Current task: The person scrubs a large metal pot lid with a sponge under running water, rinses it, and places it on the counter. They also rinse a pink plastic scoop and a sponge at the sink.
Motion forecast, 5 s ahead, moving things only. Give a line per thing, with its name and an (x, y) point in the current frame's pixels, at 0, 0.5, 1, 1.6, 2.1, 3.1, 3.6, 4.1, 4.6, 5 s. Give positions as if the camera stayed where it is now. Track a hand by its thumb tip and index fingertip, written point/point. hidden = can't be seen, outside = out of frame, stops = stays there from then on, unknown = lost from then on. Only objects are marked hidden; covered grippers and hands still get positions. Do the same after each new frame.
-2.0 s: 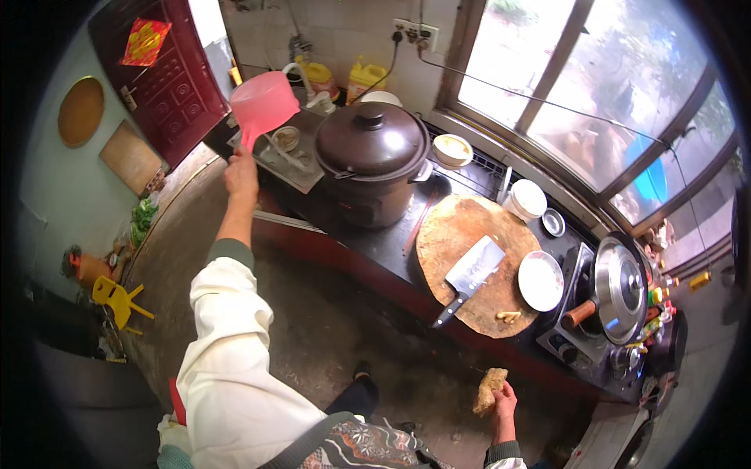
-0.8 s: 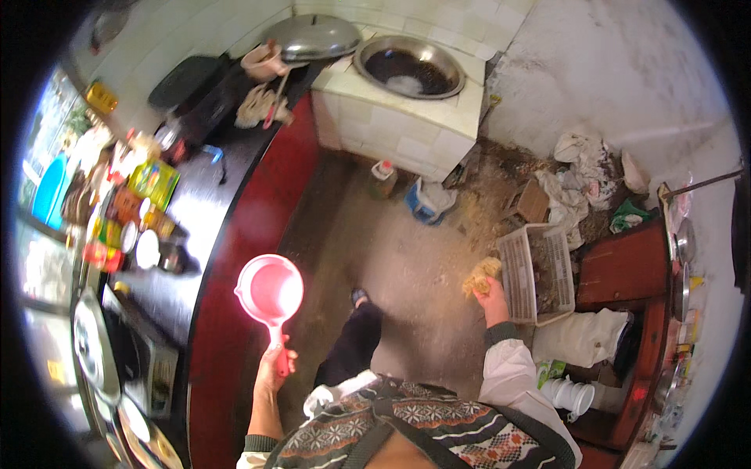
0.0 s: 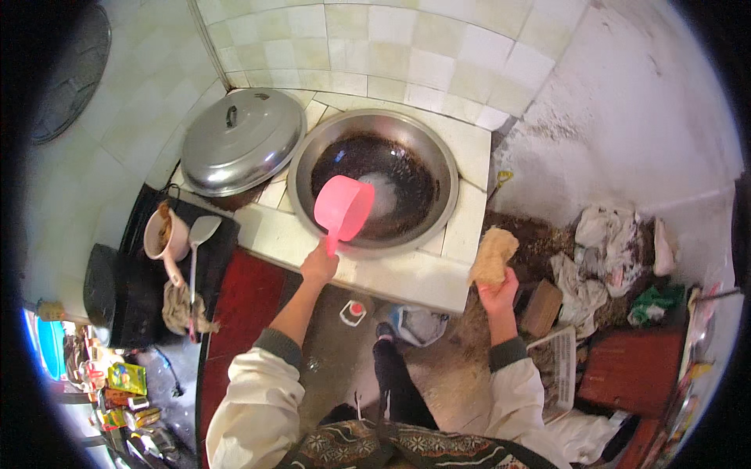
pink plastic scoop: (343, 209) (381, 205) (276, 272) (314, 315) (298, 330) (301, 328) (298, 324) (304, 318) (272, 438) outside
tan loofah sponge: (493, 257) (443, 188) (361, 243) (335, 237) (273, 305) (424, 207) (413, 154) (297, 282) (268, 427) outside
left hand: (333, 255)/(327, 238) (379, 238)/(373, 229) (291, 329)/(289, 323) (327, 355)/(327, 354) (320, 362)/(319, 357) (318, 373)/(316, 369) (317, 366)/(314, 363) (331, 360)/(328, 353) (321, 460)/(317, 452) outside
right hand: (504, 265)/(494, 253) (448, 192)/(454, 181) (362, 244)/(360, 233) (345, 243)/(334, 223) (290, 317)/(271, 279) (416, 213)/(415, 201) (411, 165)/(414, 152) (316, 284)/(294, 264) (267, 427)/(248, 420) outside

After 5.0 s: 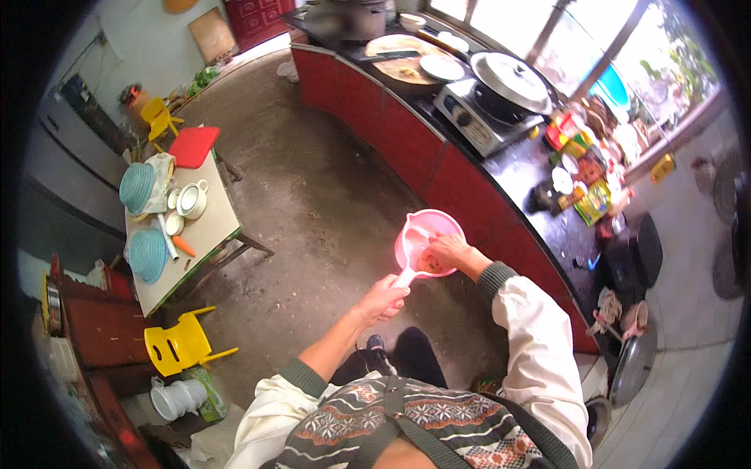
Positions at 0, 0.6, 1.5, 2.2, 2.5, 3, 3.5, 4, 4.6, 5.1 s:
pink plastic scoop: (424, 244) (304, 114) (282, 12) (320, 10) (319, 9) (329, 15) (327, 11) (337, 20) (335, 21) (325, 23)
tan loofah sponge: (431, 258) (315, 138) (332, 23) (355, 24) (348, 28) (338, 20) (350, 28) (338, 28) (339, 39) (329, 10)
left hand: (410, 290)/(406, 286) (302, 143)/(300, 148) (279, 24)/(277, 27) (296, 22)/(299, 18) (303, 20)/(306, 20) (317, 22)/(317, 22) (314, 16)/(314, 17) (325, 21)/(330, 21) (319, 18)/(325, 18) (314, 22)/(321, 20)
right hand: (432, 261)/(426, 256) (316, 143)/(313, 143) (331, 20)/(339, 21) (357, 23)/(358, 24) (353, 25)/(350, 26) (341, 16)/(341, 18) (343, 27)/(343, 29) (341, 25)/(342, 27) (343, 34)/(348, 40) (327, 14)/(333, 8)

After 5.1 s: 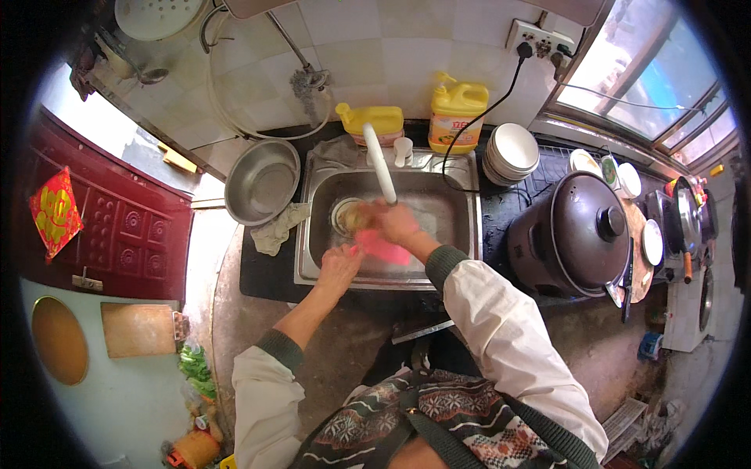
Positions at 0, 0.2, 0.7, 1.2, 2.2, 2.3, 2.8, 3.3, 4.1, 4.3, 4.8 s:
pink plastic scoop: (380, 246) (390, 241) (389, 217) (395, 208) (363, 220) (350, 226) (373, 221) (379, 233) (386, 243) stops
tan loofah sponge: (360, 217) (420, 214) (450, 244) (441, 252) (414, 230) (398, 215) (421, 207) (435, 220) (425, 212) (414, 208) (396, 201)
left hand: (349, 260)/(358, 244) (350, 263)/(360, 248) (359, 247)/(369, 251) (365, 214)/(376, 209) (330, 275)/(325, 263) (321, 280)/(315, 264) (365, 277)/(372, 275) (382, 271)/(380, 272) (390, 270)/(388, 272) stops
right hand: (369, 229)/(361, 205) (421, 221)/(425, 204) (454, 241)/(454, 232) (446, 246)/(443, 240) (412, 229)/(423, 217) (398, 219)/(401, 210) (423, 208)/(430, 200) (438, 217)/(446, 206) (428, 224)/(439, 201) (410, 216)/(422, 182) (397, 207)/(402, 167)

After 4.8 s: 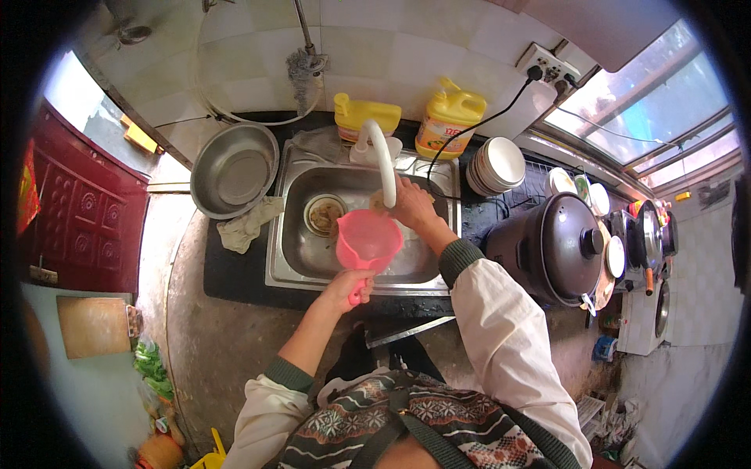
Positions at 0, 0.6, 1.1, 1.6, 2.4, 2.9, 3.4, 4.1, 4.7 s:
pink plastic scoop: (367, 243) (368, 239) (417, 278) (567, 375) (629, 374) (656, 325) (672, 309) (670, 296) (666, 284)
tan loofah sponge: (381, 202) (375, 200) (428, 294) (563, 382) (593, 432) (633, 388) (657, 341) (648, 313) (659, 316)
left hand: (374, 271)/(369, 276) (373, 271)/(369, 274) (390, 332)/(383, 328) (542, 397)/(541, 392) (623, 374)/(621, 375) (651, 329)/(649, 330) (667, 316)/(667, 315) (666, 306)/(666, 302) (664, 300)/(664, 295)
right hand: (382, 208)/(391, 167) (375, 207)/(394, 165) (440, 294)/(437, 275) (569, 386)/(566, 378) (596, 436)/(594, 432) (634, 392)/(632, 389) (658, 342)/(657, 340) (649, 312)/(648, 313) (657, 314)/(659, 315)

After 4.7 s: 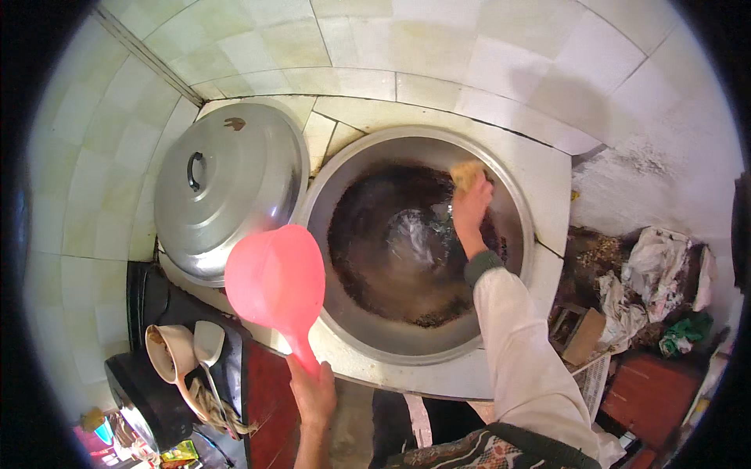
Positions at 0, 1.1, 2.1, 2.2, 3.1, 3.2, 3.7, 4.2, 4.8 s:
pink plastic scoop: (277, 281) (272, 294) (364, 229) (381, 234) (323, 410) (333, 404) (347, 414) (339, 440) (343, 402)
tan loofah sponge: (467, 177) (487, 271) (463, 287) (482, 284) (439, 196) (402, 246) (327, 413) (336, 410) (497, 246)
left hand: (324, 362)/(305, 355) (324, 381)/(310, 370) (359, 298)/(348, 285) (372, 297)/(364, 287) (350, 463)/(345, 452) (356, 452)/(352, 444) (373, 439)/(370, 436) (366, 462)/(364, 459) (364, 444)/(365, 437)
right hand: (456, 191)/(465, 175) (472, 287)/(467, 276) (471, 293)/(470, 269) (488, 287)/(491, 261) (449, 217)/(440, 189) (425, 254)/(409, 231) (343, 418)/(320, 396) (339, 413)/(323, 396) (486, 263)/(482, 249)

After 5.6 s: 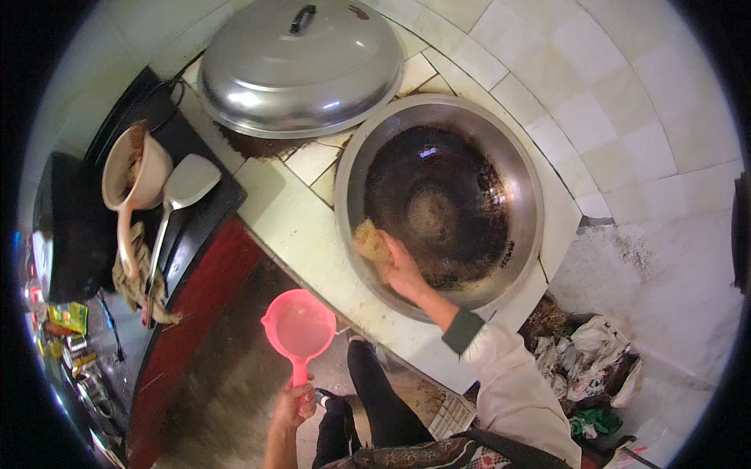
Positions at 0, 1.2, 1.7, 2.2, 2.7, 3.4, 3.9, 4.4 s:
pink plastic scoop: (299, 328) outside hidden hidden hidden hidden hidden hidden
tan loofah sponge: (371, 245) outside outside hidden hidden hidden hidden hidden
left hand: (307, 387)/(309, 377) outside outside unknown
right hand: (386, 263)/(378, 232) outside outside unknown

